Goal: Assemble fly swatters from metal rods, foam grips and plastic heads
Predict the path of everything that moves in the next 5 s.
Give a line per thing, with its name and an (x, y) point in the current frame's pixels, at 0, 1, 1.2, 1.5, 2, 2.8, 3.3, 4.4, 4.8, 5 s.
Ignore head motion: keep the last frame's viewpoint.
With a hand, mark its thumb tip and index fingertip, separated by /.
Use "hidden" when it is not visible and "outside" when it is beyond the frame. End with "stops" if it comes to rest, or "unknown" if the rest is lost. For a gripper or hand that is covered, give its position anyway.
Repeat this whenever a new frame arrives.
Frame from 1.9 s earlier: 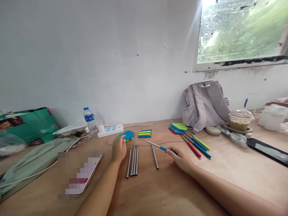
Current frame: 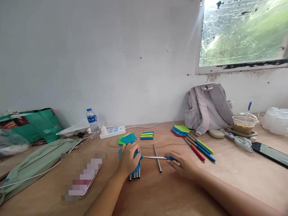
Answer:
metal rod with blue foam grip: (162, 158) (163, 159) (166, 156) (167, 157) (168, 157) (199, 139) (203, 142) stops
blue plastic swatter head: (129, 157) (132, 157) (134, 155) (136, 157) (137, 158) (181, 128) stops
metal rod: (158, 158) (158, 158) (158, 158) (158, 158) (158, 158) (158, 158) (158, 158) (152, 164) stops
left hand: (137, 153)/(137, 155) (143, 150)/(142, 150) (132, 142)/(128, 139) (141, 155)/(138, 149) (141, 155)/(138, 148) (148, 160)/(153, 159) (145, 159)/(152, 157) (134, 153)/(135, 152) (145, 170)/(158, 172) (147, 171)/(158, 175)
right hand: (169, 161)/(165, 158) (170, 161)/(166, 159) (171, 159)/(168, 156) (173, 160)/(168, 158) (173, 160)/(167, 157) (199, 138)/(198, 134) (171, 154)/(166, 153) (156, 161)/(150, 161) (151, 145)/(149, 139) (152, 145)/(149, 141)

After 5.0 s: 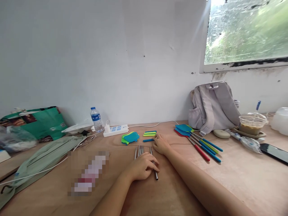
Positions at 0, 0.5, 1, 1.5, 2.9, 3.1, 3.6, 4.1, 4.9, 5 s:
metal rod: (154, 164) (158, 168) (165, 167) (150, 155) (162, 141) (162, 143) (168, 137) (160, 149) (162, 155) (162, 155)
blue foam grip: (149, 140) (158, 137) (181, 151) (178, 154) (174, 151) (174, 152) (180, 151) (178, 155) (180, 157) (180, 157)
blue plastic swatter head: (131, 137) (131, 137) (131, 137) (131, 137) (132, 136) (132, 138) (133, 139) (135, 149) stops
left hand: (150, 169)/(161, 174) (157, 173)/(163, 180) (167, 169)/(172, 170) (154, 157)/(160, 152) (132, 147)/(137, 143) (132, 146)/(136, 142) (135, 142)/(136, 138) (145, 146)/(147, 144) (148, 153)/(148, 156) (149, 153)/(149, 156)
right hand: (154, 143)/(152, 140) (159, 144)/(157, 142) (177, 155)/(176, 152) (175, 154)/(176, 152) (174, 152)/(173, 156) (174, 153)/(173, 156) (175, 150)/(174, 154) (172, 156)/(170, 155) (176, 158)/(172, 158) (176, 158)/(172, 159)

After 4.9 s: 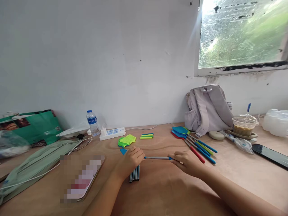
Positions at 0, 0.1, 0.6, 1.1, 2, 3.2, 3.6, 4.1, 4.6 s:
metal rod: (158, 158) (158, 158) (158, 159) (158, 149) (197, 138) stops
blue foam grip: (175, 160) (175, 160) (174, 161) (173, 154) (213, 145) stops
blue plastic swatter head: (130, 154) (132, 155) (133, 155) (135, 144) (182, 130) stops
yellow-green foam grip: (146, 138) (146, 138) (146, 138) (146, 138) (146, 138) (145, 142) (157, 153) (166, 161) (162, 158)
metal rod: (131, 166) (131, 166) (131, 166) (131, 166) (131, 166) (131, 166) (131, 166) (124, 154) (138, 150)
left hand: (144, 157)/(144, 159) (145, 157)/(144, 159) (145, 156)/(145, 161) (145, 151)/(149, 145) (137, 155)/(133, 152) (127, 150)/(133, 147) (132, 159)/(130, 162) (125, 147)/(124, 153) (135, 145)/(135, 150)
right hand: (172, 161)/(168, 160) (171, 161)/(167, 162) (170, 163)/(165, 160) (171, 153)/(166, 149) (168, 152)/(164, 147) (151, 144)/(147, 141) (157, 157)/(157, 156) (165, 165)/(164, 162) (162, 160)/(163, 160)

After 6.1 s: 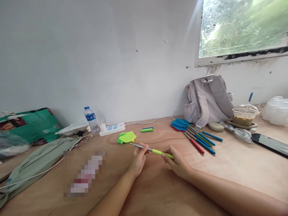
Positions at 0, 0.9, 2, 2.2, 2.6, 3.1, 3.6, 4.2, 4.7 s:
yellow-green foam grip: (162, 154) (167, 146) (177, 148) (175, 149) (176, 150) (178, 153) (174, 155) (208, 130) hidden
metal rod: (141, 147) (152, 134) (159, 146) (157, 148) (158, 148) (161, 154) (159, 156) (193, 122) (192, 130)
yellow-green plastic swatter head: (128, 137) (129, 137) (127, 150) (130, 151) (132, 152) (134, 157) (133, 158) (179, 112) (179, 122)
left hand: (147, 146)/(145, 150) (126, 144)/(129, 137) (141, 147)/(140, 148) (143, 151)/(143, 153) (144, 154)/(145, 155) (149, 159)/(149, 160) (148, 160)/(148, 163) (130, 144)/(131, 139) (130, 148)/(130, 146)
right hand: (163, 154)/(164, 156) (166, 146)/(167, 151) (171, 148)/(167, 147) (170, 150)/(166, 149) (171, 149)/(166, 148) (171, 153)/(167, 152) (168, 157)/(165, 155) (199, 129)/(198, 129) (200, 135)/(199, 139)

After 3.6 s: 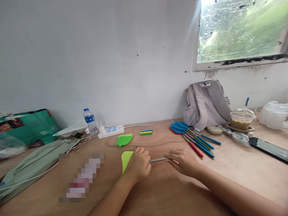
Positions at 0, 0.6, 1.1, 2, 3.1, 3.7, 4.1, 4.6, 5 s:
metal rod: (196, 134) hidden hidden hidden (200, 124) hidden hidden hidden hidden
blue foam grip: (211, 140) (211, 140) (211, 140) (211, 140) (213, 130) hidden hidden hidden hidden
blue plastic swatter head: (181, 125) (181, 125) hidden hidden (186, 116) hidden hidden hidden hidden
yellow-green foam grip: (174, 159) (206, 133) hidden hidden (207, 144) (207, 144) (213, 151) (207, 148) (203, 145)
metal rod: (158, 160) (192, 126) (191, 134) (189, 133) (191, 136) (191, 136) (197, 138) (194, 136) (191, 134)
yellow-green plastic swatter head: (132, 161) (178, 116) (178, 125) (176, 124) (176, 128) (176, 128) (183, 127) (180, 126) (180, 126)
left hand: (147, 164)/(147, 167) (130, 147)/(130, 141) (130, 151)/(129, 149) (130, 153)/(130, 150) (131, 153)/(130, 151) (131, 154)/(130, 151) (131, 154)/(131, 152) (131, 152)/(130, 151) (132, 152)/(133, 152)
right hand: (168, 160)/(164, 159) (199, 133)/(197, 133) (199, 139)/(198, 143) (197, 135)/(195, 136) (210, 130)/(210, 130) (203, 140)/(202, 138) (202, 143)/(205, 145) (190, 139)/(195, 140) (157, 150)/(154, 147)

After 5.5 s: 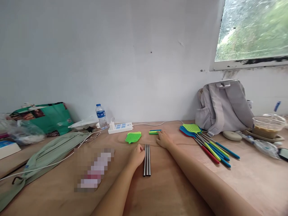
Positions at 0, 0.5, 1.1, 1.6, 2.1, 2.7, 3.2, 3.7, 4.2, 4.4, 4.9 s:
green foam grip: (155, 134) (155, 139) (158, 148) (175, 157) (191, 157) (191, 164) (180, 162) (179, 166) (183, 152) stops
metal rod: (149, 160) (149, 160) (150, 160) (153, 161) (162, 160) (149, 153) (150, 156) (155, 159) (161, 143) (163, 142) (161, 146)
left hand: (142, 152)/(142, 152) (141, 157)/(148, 157) (146, 175)/(153, 175) (151, 169)/(158, 175) (168, 167)/(174, 170) (159, 155)/(168, 150) (165, 163)/(169, 156) (172, 172)/(177, 159) (134, 144)/(133, 140) (131, 144)/(127, 143) (132, 143)/(131, 141)
right hand: (158, 139)/(157, 134) (158, 142)/(157, 139) (163, 150)/(159, 148) (179, 160)/(171, 155) (188, 157)/(188, 159) (190, 167)/(189, 167) (181, 166)/(179, 162) (178, 167)/(176, 165) (183, 154)/(182, 153) stops

